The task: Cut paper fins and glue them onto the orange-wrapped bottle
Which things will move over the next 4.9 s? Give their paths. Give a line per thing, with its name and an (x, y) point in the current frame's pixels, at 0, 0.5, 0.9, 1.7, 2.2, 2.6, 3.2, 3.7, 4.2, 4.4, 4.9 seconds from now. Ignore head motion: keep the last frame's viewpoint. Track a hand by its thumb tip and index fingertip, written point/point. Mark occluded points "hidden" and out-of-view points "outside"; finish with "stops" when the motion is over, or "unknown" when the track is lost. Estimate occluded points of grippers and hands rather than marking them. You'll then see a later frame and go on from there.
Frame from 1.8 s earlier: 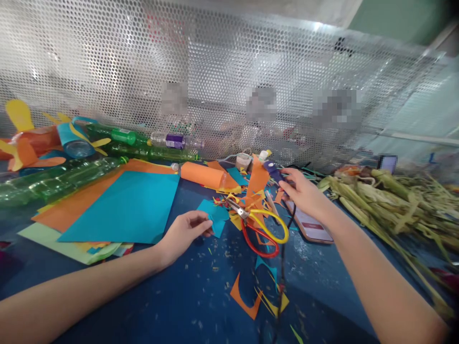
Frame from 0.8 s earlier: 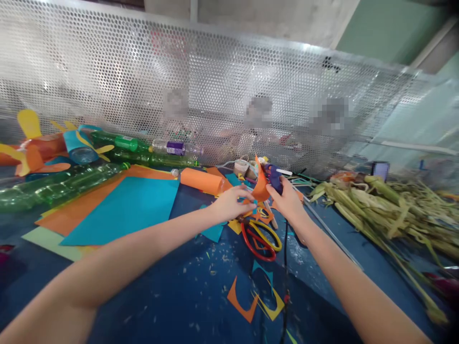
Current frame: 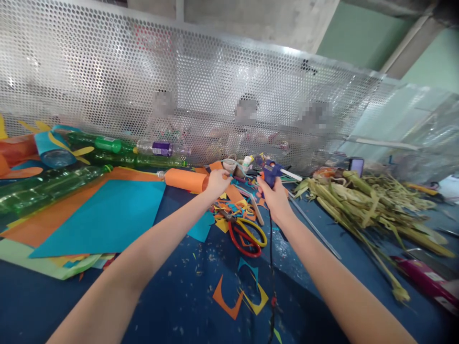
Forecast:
blue hot glue gun: (270, 170) (236, 192) (204, 212) (203, 214) stops
small rolled teal paper strip: (216, 193) (188, 209) (183, 209) (184, 209) (184, 207) (185, 210) (183, 206) (185, 209) (181, 204) (180, 203) (183, 205)
left hand: (234, 176)/(232, 174) (191, 208)/(188, 207) (186, 208)/(184, 207) (186, 209)/(186, 206) (185, 207)/(185, 204) (186, 210)/(187, 207) (184, 207)/(184, 203) (186, 209)/(187, 206) (183, 205)/(182, 202) stops

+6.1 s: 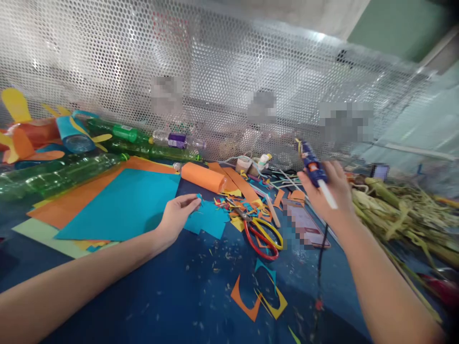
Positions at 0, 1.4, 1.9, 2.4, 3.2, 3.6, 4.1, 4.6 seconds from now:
blue hot glue gun: (312, 165) (263, 191) stops
small rolled teal paper strip: (199, 197) (202, 200) (202, 200) (201, 199) (222, 220) (224, 224) stops
left hand: (202, 200)/(199, 197) (204, 202)/(201, 199) (204, 203)/(201, 198) (205, 202)/(202, 198) (221, 220)/(222, 220) (223, 227)/(225, 224) stops
right hand: (297, 177)/(301, 174) outside unknown

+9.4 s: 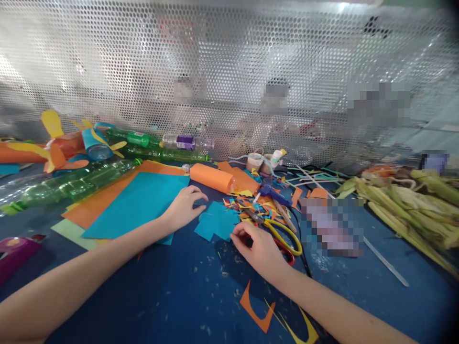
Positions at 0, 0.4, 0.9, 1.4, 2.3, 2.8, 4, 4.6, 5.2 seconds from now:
small teal paper piece: (222, 223) (222, 222) (222, 221) (222, 227) (229, 242) stops
left hand: (205, 205)/(209, 202) (211, 238)/(215, 226) (215, 215)/(215, 214) (225, 228)/(224, 230) (226, 254)/(228, 255) (225, 248)/(225, 251) stops
right hand: (236, 236)/(236, 239) (249, 224)/(248, 226) (254, 220)/(249, 221) (235, 238)/(234, 228) (238, 236)/(231, 233) (230, 248)/(233, 251) (236, 251)/(232, 250) (232, 250)/(232, 252) (231, 247)/(233, 251)

